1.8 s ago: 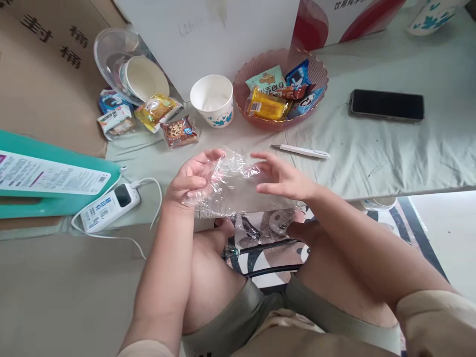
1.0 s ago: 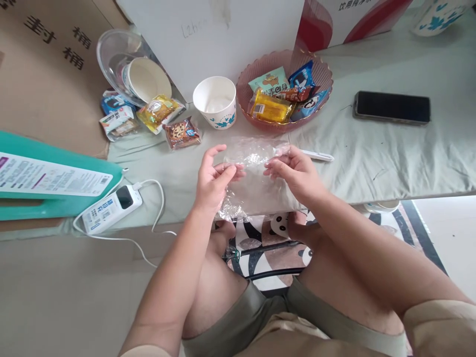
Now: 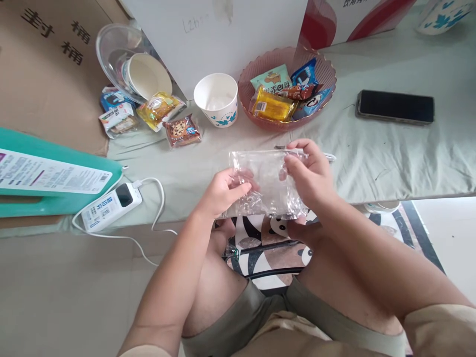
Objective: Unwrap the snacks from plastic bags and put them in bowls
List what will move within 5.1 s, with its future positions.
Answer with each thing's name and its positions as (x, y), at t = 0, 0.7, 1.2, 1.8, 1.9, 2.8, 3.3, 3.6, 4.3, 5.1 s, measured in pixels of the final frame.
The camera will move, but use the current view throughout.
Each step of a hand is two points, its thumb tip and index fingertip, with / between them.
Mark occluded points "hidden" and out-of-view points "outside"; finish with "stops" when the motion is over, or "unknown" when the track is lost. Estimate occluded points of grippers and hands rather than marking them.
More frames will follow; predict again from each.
clear plastic wrap: (265, 182) (257, 174) (254, 164) (261, 174) (260, 175) hidden hidden hidden hidden hidden
brown and pink snack packets: (182, 130) (182, 130) (182, 130) (182, 130) (182, 130) (182, 130) (181, 141) (236, 167) (241, 153) (251, 151)
clear plastic wrap: (184, 130) (184, 130) (184, 130) (184, 130) (184, 130) (184, 130) (179, 139) (229, 168) (241, 153) (252, 149)
white craft knife: (329, 157) (329, 157) (329, 157) (329, 157) (329, 157) (329, 157) (329, 157) (329, 157) (299, 146) (278, 155)
left hand: (254, 185)/(250, 176) (239, 172)/(233, 168) (228, 168)/(224, 157) (257, 173)/(256, 170) (255, 171)/(252, 166) (186, 144)/(181, 150) (156, 152)/(152, 165) (171, 148)/(168, 154) (244, 148)/(229, 131) (253, 170)/(248, 158)
right hand: (282, 155)/(286, 151) (280, 162)/(278, 158) (273, 164)/(281, 166) (263, 173)/(270, 163) (264, 175)/(271, 172) unknown

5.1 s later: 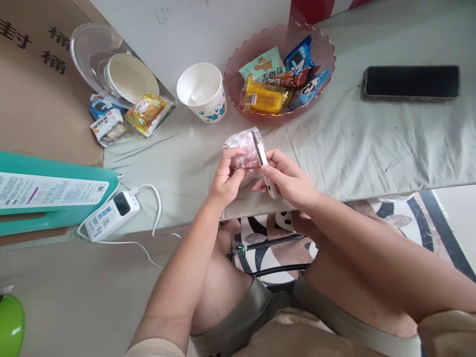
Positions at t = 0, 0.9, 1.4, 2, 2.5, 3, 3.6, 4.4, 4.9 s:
brown and pink snack packets: (245, 150) (247, 153) (245, 147) (194, 140) (254, 163) (237, 173) (242, 163) stops
clear plastic wrap: (245, 148) (247, 153) (244, 146) (194, 142) (254, 163) (226, 169) (247, 162) (240, 186) (246, 198)
white craft knife: (263, 161) (280, 148) (271, 161) (260, 165) (289, 141) (295, 142) stops
left hand: (247, 171)/(240, 158) (251, 169)/(243, 158) (245, 162)/(240, 164) (197, 144)/(186, 151) (252, 169)/(235, 158) (209, 151)/(208, 156) (204, 162)/(195, 151) (229, 200)/(224, 210) (219, 169)/(222, 169)
right hand: (253, 165)/(258, 166) (256, 166)/(272, 164) (263, 160)/(261, 175) (258, 172)/(263, 182) (291, 151)/(281, 137) (263, 181)/(246, 177) (292, 153)/(282, 145) (269, 185)/(276, 192) (267, 174)/(258, 156)

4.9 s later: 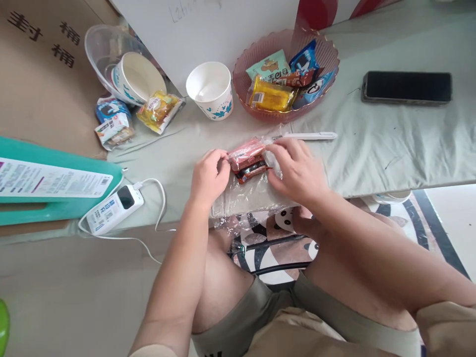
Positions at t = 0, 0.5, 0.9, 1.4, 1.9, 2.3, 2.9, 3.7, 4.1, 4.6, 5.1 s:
brown and pink snack packets: (248, 160) (253, 168) (261, 158) (326, 50) (279, 68) stops
clear plastic wrap: (250, 193) (239, 185) (248, 192) (259, 182) (250, 191) (261, 176) (256, 171) (253, 153) (267, 160) (270, 167) (248, 170)
left hand: (225, 164)/(228, 164) (223, 158)/(219, 157) (214, 155)/(211, 154) (215, 152)/(214, 152) (222, 164)/(220, 165) (224, 169)/(220, 166) (197, 139)/(193, 150) (210, 153)/(213, 143) (206, 158)/(199, 160) (206, 144)/(215, 155) (182, 132)/(189, 149)
right hand: (272, 169)/(264, 152) (263, 178)/(247, 158) (269, 160)/(257, 144) (319, 60)/(327, 10) (278, 167)/(273, 139) (312, 122)/(313, 125) (318, 117)/(317, 124) (299, 130)/(296, 127) (321, 133)/(325, 125) (317, 171)/(309, 190) (295, 173)/(301, 194)

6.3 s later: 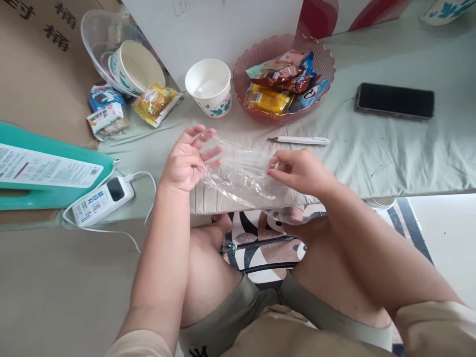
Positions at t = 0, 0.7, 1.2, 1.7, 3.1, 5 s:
clear plastic wrap: (245, 177) (252, 150) (251, 152) (249, 189) (250, 162) hidden
yellow and white snack packets: (157, 103) (157, 103) (157, 103) (157, 103) (157, 103) (142, 117)
clear plastic wrap: (158, 104) (158, 104) (158, 104) (158, 104) (158, 104) (143, 119)
left hand: (205, 157)/(203, 132) (242, 156)/(236, 156) (237, 177)/(240, 161) (228, 161)/(229, 170) (226, 157)/(221, 150) (170, 136)/(165, 150)
right hand: (270, 171)/(272, 172) (270, 156)/(271, 139) (272, 173)/(263, 161) (273, 171)/(271, 167) (263, 165)/(272, 165) (165, 120)/(143, 116)

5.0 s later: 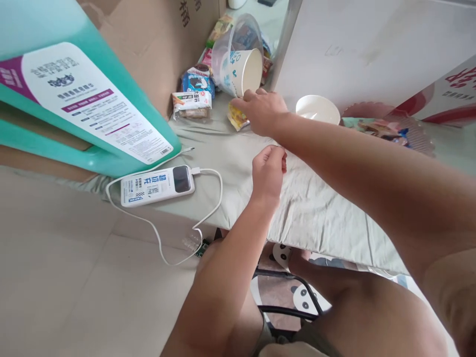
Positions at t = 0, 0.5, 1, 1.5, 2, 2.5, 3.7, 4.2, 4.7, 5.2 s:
white craft knife: (390, 199) (390, 199) (390, 199) (390, 199) (390, 199) (390, 199) (363, 199) (350, 199) (380, 188) (401, 194)
yellow and white snack packets: (238, 116) (292, 154) (361, 206) (355, 194) (345, 195) (355, 191) (344, 177) (326, 157) (339, 190) (329, 188)
clear plastic wrap: (238, 118) (279, 159) (357, 209) (363, 209) (352, 199) (363, 194) (366, 182) (390, 170) (373, 201) (352, 188)
right hand: (253, 127)/(238, 115) (287, 172)/(293, 164) (373, 190)/(355, 184) (350, 229)/(356, 198) (341, 228)/(328, 224) (346, 203)/(353, 199) (350, 196)/(342, 211) (340, 203)/(337, 216) (372, 192)/(365, 179) (351, 208)/(342, 208)

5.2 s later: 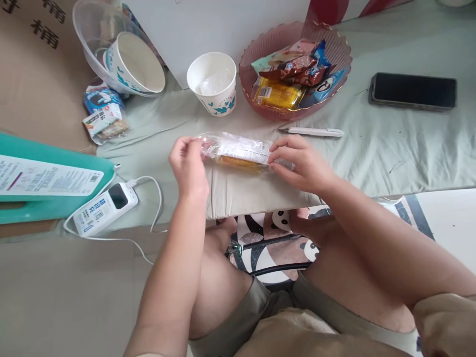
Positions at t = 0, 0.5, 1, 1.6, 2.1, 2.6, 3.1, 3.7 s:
yellow and white snack packets: (242, 154) (246, 153) (252, 162) (243, 167) (278, 137) (368, 1) (276, 47) (277, 40)
clear plastic wrap: (234, 150) (244, 150) (238, 164) (230, 162) (244, 168) (252, 171) (256, 176) (252, 175)
left hand: (199, 140)/(196, 145) (212, 149)/(205, 143) (194, 139)/(190, 148) (201, 127)/(197, 140) (178, 133)/(172, 141) (190, 131)/(183, 141) (197, 129)/(187, 135) (196, 129)/(188, 137)
right hand: (271, 164)/(268, 167) (285, 151)/(282, 136) (319, 125)/(313, 125) (260, 176)/(242, 148) (268, 160)/(269, 127) (329, 62)/(331, 38) (283, 66)/(298, 43) (309, 137)/(295, 104)

